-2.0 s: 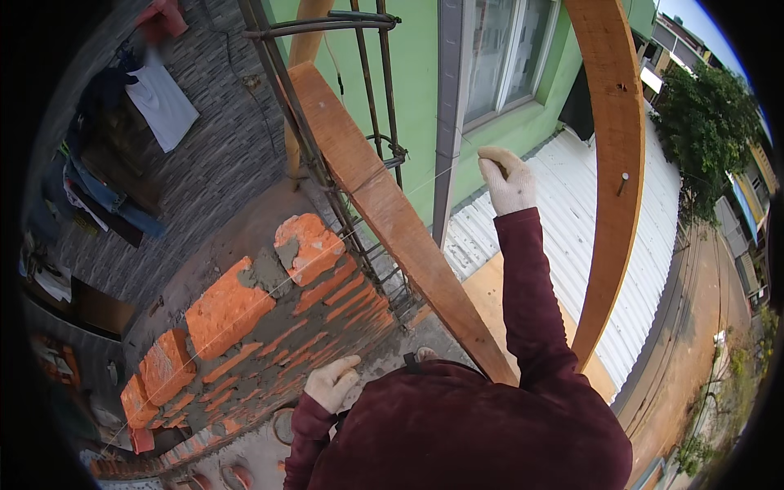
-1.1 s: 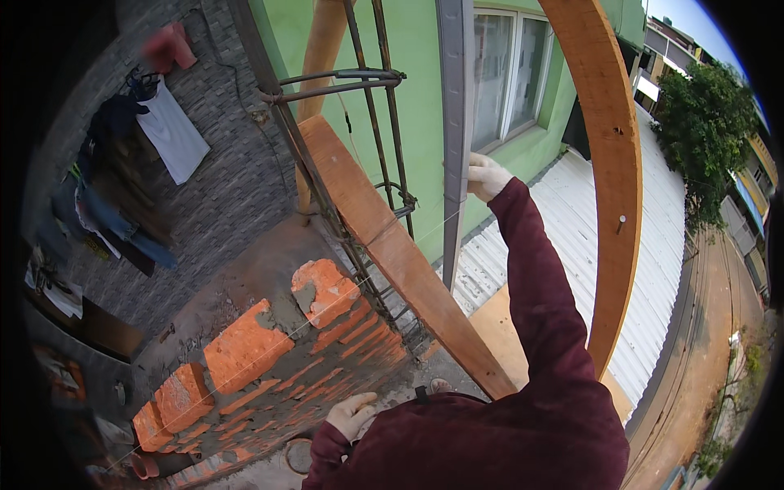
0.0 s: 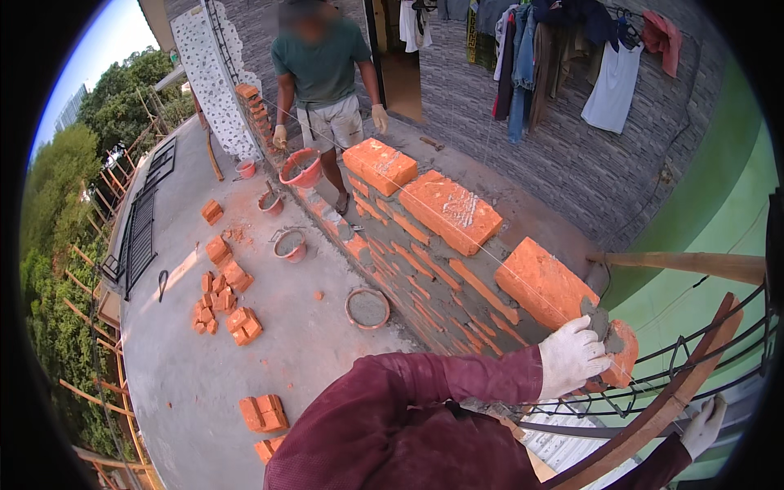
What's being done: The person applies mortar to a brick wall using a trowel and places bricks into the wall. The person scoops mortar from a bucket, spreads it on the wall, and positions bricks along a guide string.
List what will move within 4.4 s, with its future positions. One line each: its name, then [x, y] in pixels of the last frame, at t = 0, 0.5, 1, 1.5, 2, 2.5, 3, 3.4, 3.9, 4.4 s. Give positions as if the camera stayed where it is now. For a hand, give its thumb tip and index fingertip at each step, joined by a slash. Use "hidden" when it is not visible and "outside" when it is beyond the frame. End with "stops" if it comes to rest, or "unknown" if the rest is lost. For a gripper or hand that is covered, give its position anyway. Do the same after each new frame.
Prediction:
thin white guide string: [533, 288] [612, 382] [573, 370] [576, 369] [582, 361] [578, 368] [605, 407] [663, 379] [677, 376] [678, 363]
left hand: [581, 379]/[606, 360] [580, 349]/[597, 346] [575, 346]/[592, 343] [578, 346]/[592, 341] [586, 348]/[597, 345] [591, 349]/[599, 347] [593, 357]/[602, 352] [624, 412]/[658, 411] [688, 462]/[696, 415] [703, 434]/[709, 394]
right hand: [711, 406]/[717, 398] [698, 429]/[709, 414] [612, 450]/[609, 443] outside [535, 381]/[552, 391] [543, 381]/[542, 382] [606, 489]/[610, 485] [705, 451]/[706, 447] [713, 448]/[715, 440] [713, 426]/[716, 423]

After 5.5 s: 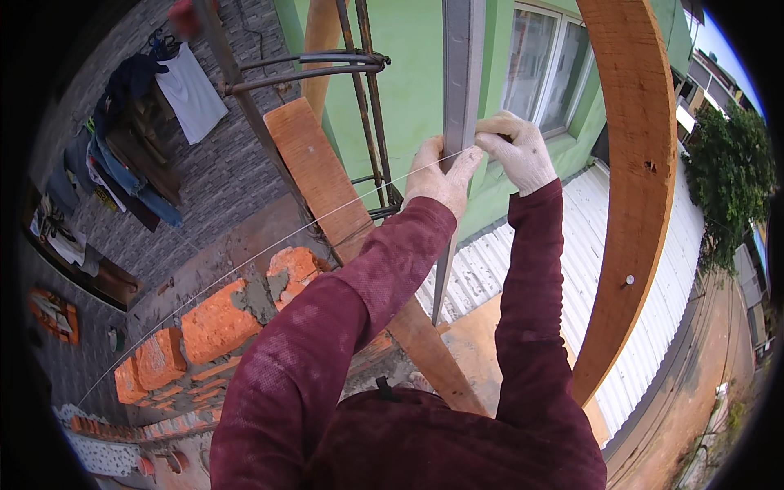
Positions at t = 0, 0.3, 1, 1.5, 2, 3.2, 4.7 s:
thin white guide string: [355, 200] [359, 201] [365, 213] [367, 214] [365, 213] [360, 218] [331, 218]
left hand: [475, 153]/[452, 144] [475, 154]/[454, 144] [480, 157]/[449, 145] [480, 155]/[452, 144] [487, 162]/[467, 135] [493, 154]/[477, 117] [488, 140]/[471, 112]
right hand: [481, 142]/[475, 133] [467, 127]/[460, 125] [487, 115]/[465, 96] [458, 75]/[459, 69] [402, 75]/[409, 65] [435, 91]/[455, 47] [428, 81]/[426, 84]

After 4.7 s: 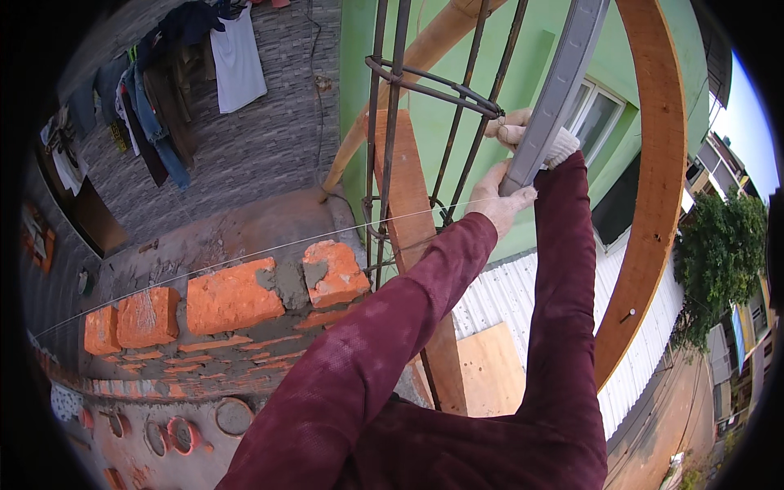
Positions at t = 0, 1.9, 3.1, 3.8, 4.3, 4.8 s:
thin white guide string: [368, 224] [388, 223] [400, 198] [44, 265] stops
left hand: [532, 192]/[521, 166] [531, 204]/[508, 162] [341, 404]/[346, 389] [270, 480]/[267, 477] outside outside
right hand: [499, 131]/[489, 131] [567, 152]/[574, 143] [522, 185]/[499, 177] [301, 430]/[287, 416] [305, 431]/[311, 429] [212, 441]/[220, 442]

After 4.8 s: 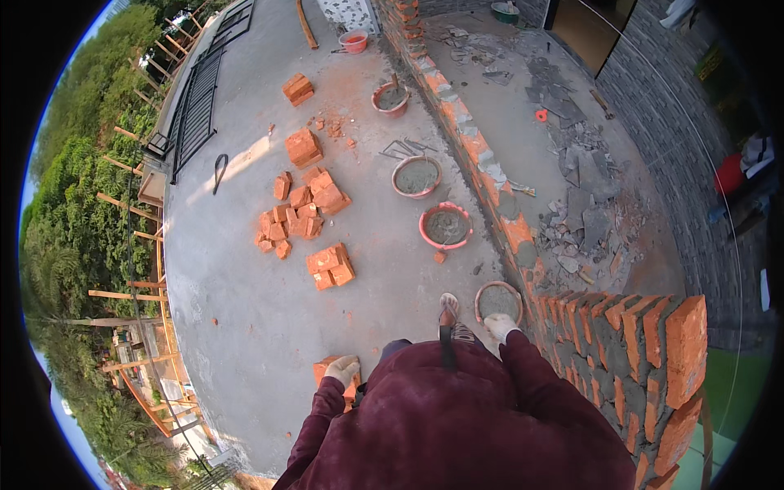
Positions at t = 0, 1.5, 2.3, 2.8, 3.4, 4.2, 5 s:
red mortar bucket with wire handle: [446, 227] [451, 236] [420, 142] [366, 58] [330, 35] [353, 65] [357, 71]
left hand: [354, 365]/[354, 358] [331, 240]/[338, 238] [298, 123]/[303, 133] [291, 85]/[300, 96] [316, 38]/[329, 43] [343, 62]/[343, 76] [340, 66]/[342, 71]
right hand: [485, 323]/[485, 327] [471, 237]/[468, 242] [465, 134]/[458, 137] [382, 46]/[382, 50] [320, 15]/[323, 18] [333, 57]/[340, 57] [400, 100]/[406, 101]

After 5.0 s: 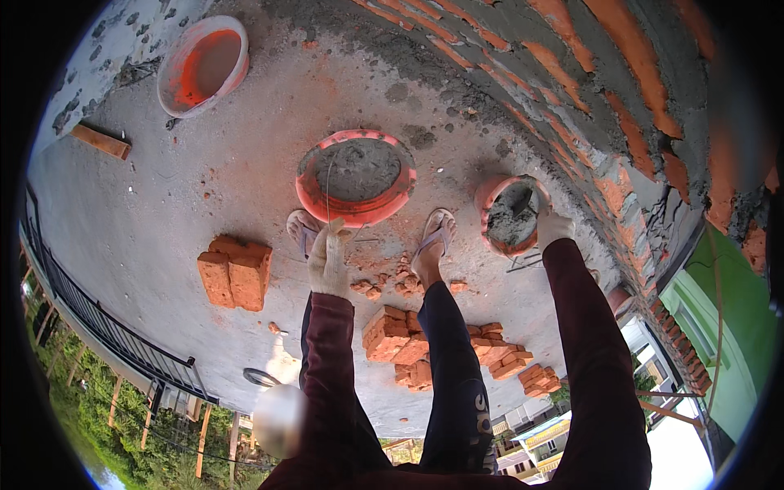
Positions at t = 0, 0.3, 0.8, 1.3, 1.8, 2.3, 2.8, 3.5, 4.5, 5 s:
red mortar bucket with wire handle: [356, 176] [352, 177] [344, 177] [339, 178] [362, 175] [375, 169] [378, 168] [378, 176] hidden hidden
steel trowel with wooden handle: [526, 201] [563, 225] [419, 205] [397, 178] [402, 173] [395, 129] [429, 144] [400, 200] hidden hidden
left hand: [330, 233]/[333, 219] [322, 225]/[330, 219] [330, 221]/[334, 213] [324, 216]/[328, 210] [309, 198]/[313, 192] [332, 187]/[332, 176] [343, 182]/[340, 165] [340, 194]/[342, 180] unknown
right hand: [546, 228]/[549, 215] [578, 277]/[586, 269] [442, 243]/[450, 223] [427, 221]/[433, 198] [404, 193]/[411, 183] [432, 164]/[427, 152] [451, 189]/[457, 178] [402, 236]/[412, 229] unknown

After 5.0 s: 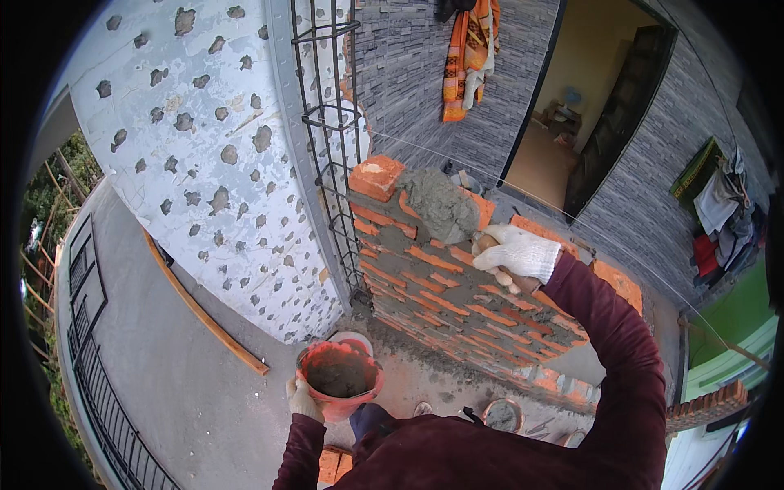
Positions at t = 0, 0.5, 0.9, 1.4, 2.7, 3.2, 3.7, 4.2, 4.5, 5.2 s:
red mortar bucket with wire handle: [339, 376] [316, 347] [327, 326] [352, 324] [400, 321] [369, 323] [363, 326] [380, 325] [381, 329] [374, 324]
steel trowel with wooden handle: [453, 218] [454, 176] [458, 185] [459, 316] [415, 341] [534, 222] [562, 244] [532, 223] [540, 225] [538, 242]
left hand: [299, 374]/[300, 371] [285, 343]/[290, 339] [296, 316]/[303, 315] [322, 298]/[332, 308] [354, 281]/[366, 294] [334, 292]/[340, 303] [331, 295]/[338, 307] [351, 293]/[358, 305] [355, 296]/[361, 307] [348, 293]/[353, 305]
right hand: [479, 261]/[485, 262] [459, 232]/[472, 207] [465, 241]/[477, 220] [460, 333]/[467, 318] [439, 391]/[436, 384] [552, 281]/[559, 271] [550, 306]/[567, 287] [524, 287]/[542, 275] [528, 279]/[541, 282] [527, 293]/[531, 298]

